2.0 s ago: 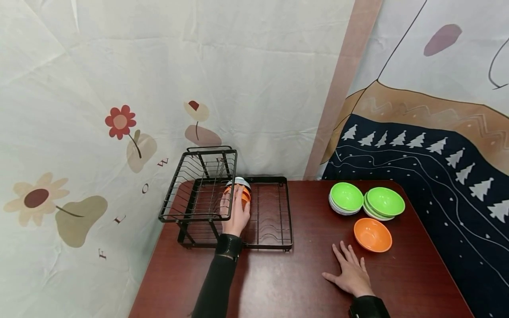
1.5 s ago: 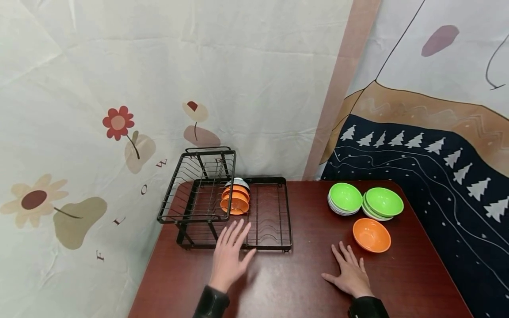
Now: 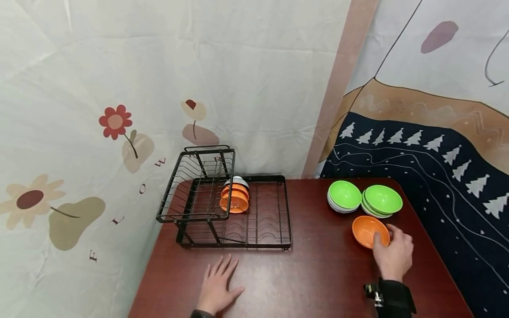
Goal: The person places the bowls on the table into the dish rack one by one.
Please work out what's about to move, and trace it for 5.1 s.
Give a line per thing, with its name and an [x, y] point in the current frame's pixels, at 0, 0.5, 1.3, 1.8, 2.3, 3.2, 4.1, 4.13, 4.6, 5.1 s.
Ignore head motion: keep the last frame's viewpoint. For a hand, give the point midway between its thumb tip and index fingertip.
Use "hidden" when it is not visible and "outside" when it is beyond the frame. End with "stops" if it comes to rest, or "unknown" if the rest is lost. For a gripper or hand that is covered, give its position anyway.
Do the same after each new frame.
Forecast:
orange plastic bowl: [371, 232] [370, 231] [370, 233] [371, 226] [343, 222] [296, 227] [290, 229] stops
right hand: [384, 232] [387, 238] [390, 246] [390, 238] [363, 227] [315, 225] [307, 226] stops

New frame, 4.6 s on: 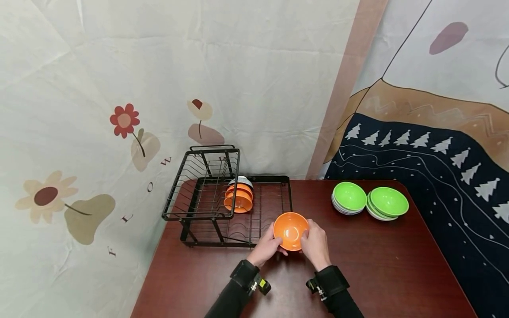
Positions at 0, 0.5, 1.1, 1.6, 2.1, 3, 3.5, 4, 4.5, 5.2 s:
orange plastic bowl: [291, 231] [292, 230] [281, 220] [265, 209] [249, 204] [244, 207] [244, 210] [244, 210] [238, 210] [238, 210]
left hand: [286, 232] [286, 231] [273, 219] [256, 206] [241, 195] [238, 199] [236, 199] [237, 205] [253, 221] [244, 268]
right hand: [308, 228] [307, 226] [325, 233] [336, 254] unknown

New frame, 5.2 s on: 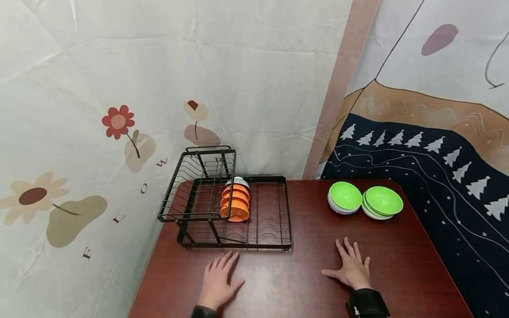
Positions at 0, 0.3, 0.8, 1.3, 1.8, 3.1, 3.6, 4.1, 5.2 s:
green plastic bowl: [345, 195] [345, 195] [345, 195] [345, 194] [346, 194] [324, 221] [326, 223] [331, 214] [289, 225]

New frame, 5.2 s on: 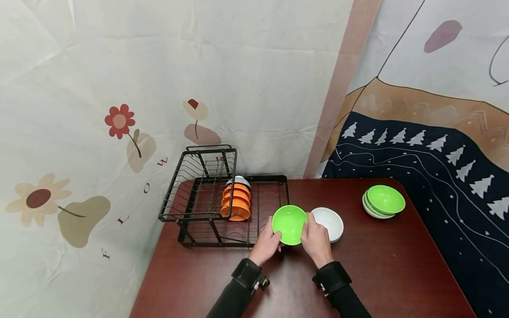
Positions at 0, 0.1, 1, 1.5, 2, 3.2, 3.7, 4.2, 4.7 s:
green plastic bowl: [290, 224] [290, 225] [250, 213] [246, 215] [244, 216] [242, 217] [235, 218] stops
left hand: [283, 228] [283, 228] [242, 213] [240, 213] [239, 214] [240, 216] [246, 223] [245, 253] [241, 275]
right hand: [307, 220] [307, 221] [345, 230] [346, 248] [344, 253] [343, 255] unknown

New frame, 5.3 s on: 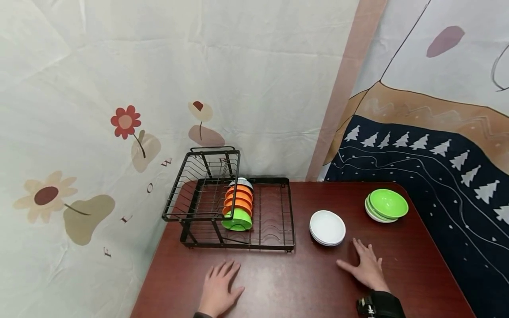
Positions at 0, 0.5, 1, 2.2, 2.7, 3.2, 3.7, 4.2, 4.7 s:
white bowl: [328, 226] [327, 226] [327, 226] [323, 219] [296, 228] [277, 221] [250, 222] [246, 229] [243, 229]
right hand: [350, 250] [348, 226] [349, 225] [344, 221] [315, 225] [327, 220] [358, 245] [355, 251] [356, 251]

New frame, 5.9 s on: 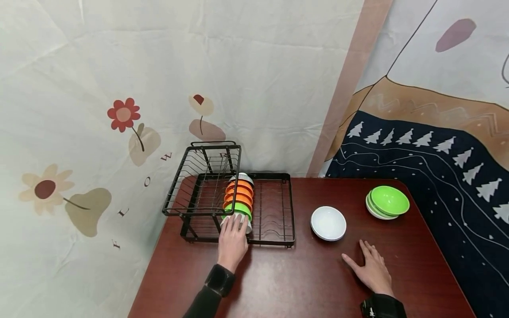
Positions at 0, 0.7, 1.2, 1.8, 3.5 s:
white bowl: [328, 223] [328, 223] [328, 223] [328, 223] [340, 216]
left hand: [245, 226] [240, 260] [241, 274] [242, 274] unknown

